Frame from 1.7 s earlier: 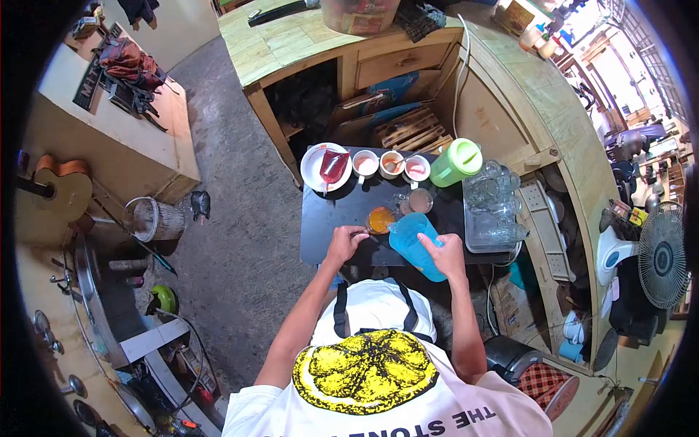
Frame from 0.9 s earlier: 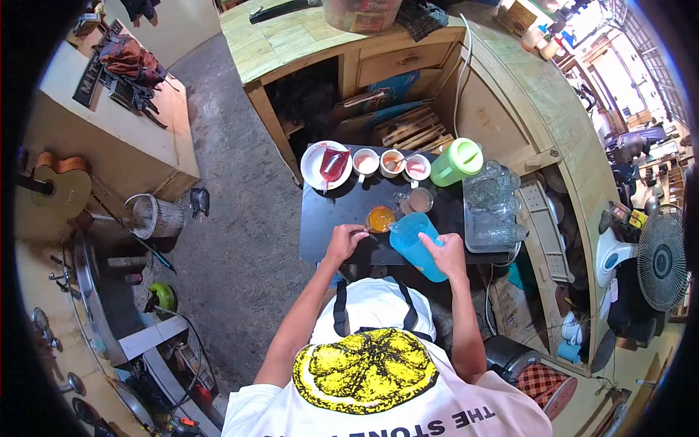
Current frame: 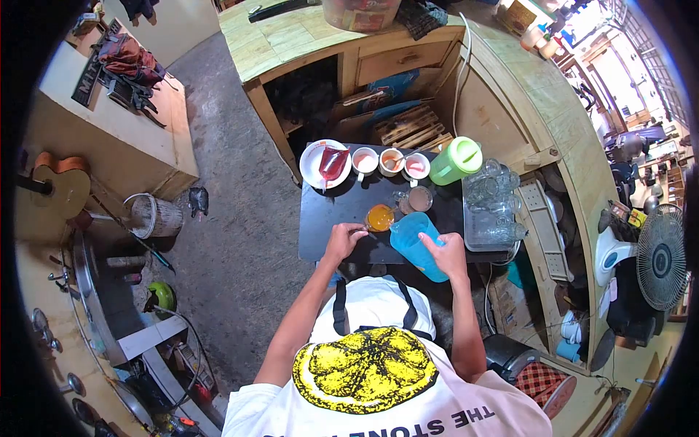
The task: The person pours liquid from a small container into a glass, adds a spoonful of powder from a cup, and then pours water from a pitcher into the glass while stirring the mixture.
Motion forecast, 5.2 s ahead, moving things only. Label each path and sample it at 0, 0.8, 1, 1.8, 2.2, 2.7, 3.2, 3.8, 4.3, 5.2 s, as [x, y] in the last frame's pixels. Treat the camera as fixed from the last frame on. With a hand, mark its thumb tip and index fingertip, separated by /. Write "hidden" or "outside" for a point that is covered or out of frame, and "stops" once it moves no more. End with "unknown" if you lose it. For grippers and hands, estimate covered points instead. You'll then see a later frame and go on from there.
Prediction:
blue plastic pitcher: [417, 245] [417, 245] [417, 245] [416, 244] [419, 242] [449, 233] [458, 219] stops
right hand: [420, 237]/[439, 253] [418, 238]/[435, 250] [417, 240]/[435, 252] [421, 237]/[435, 255] [432, 240]/[444, 260] [465, 241]/[465, 256] [474, 231]/[472, 244] [480, 252]/[476, 253] [397, 220]/[406, 227] [393, 215]/[400, 218]

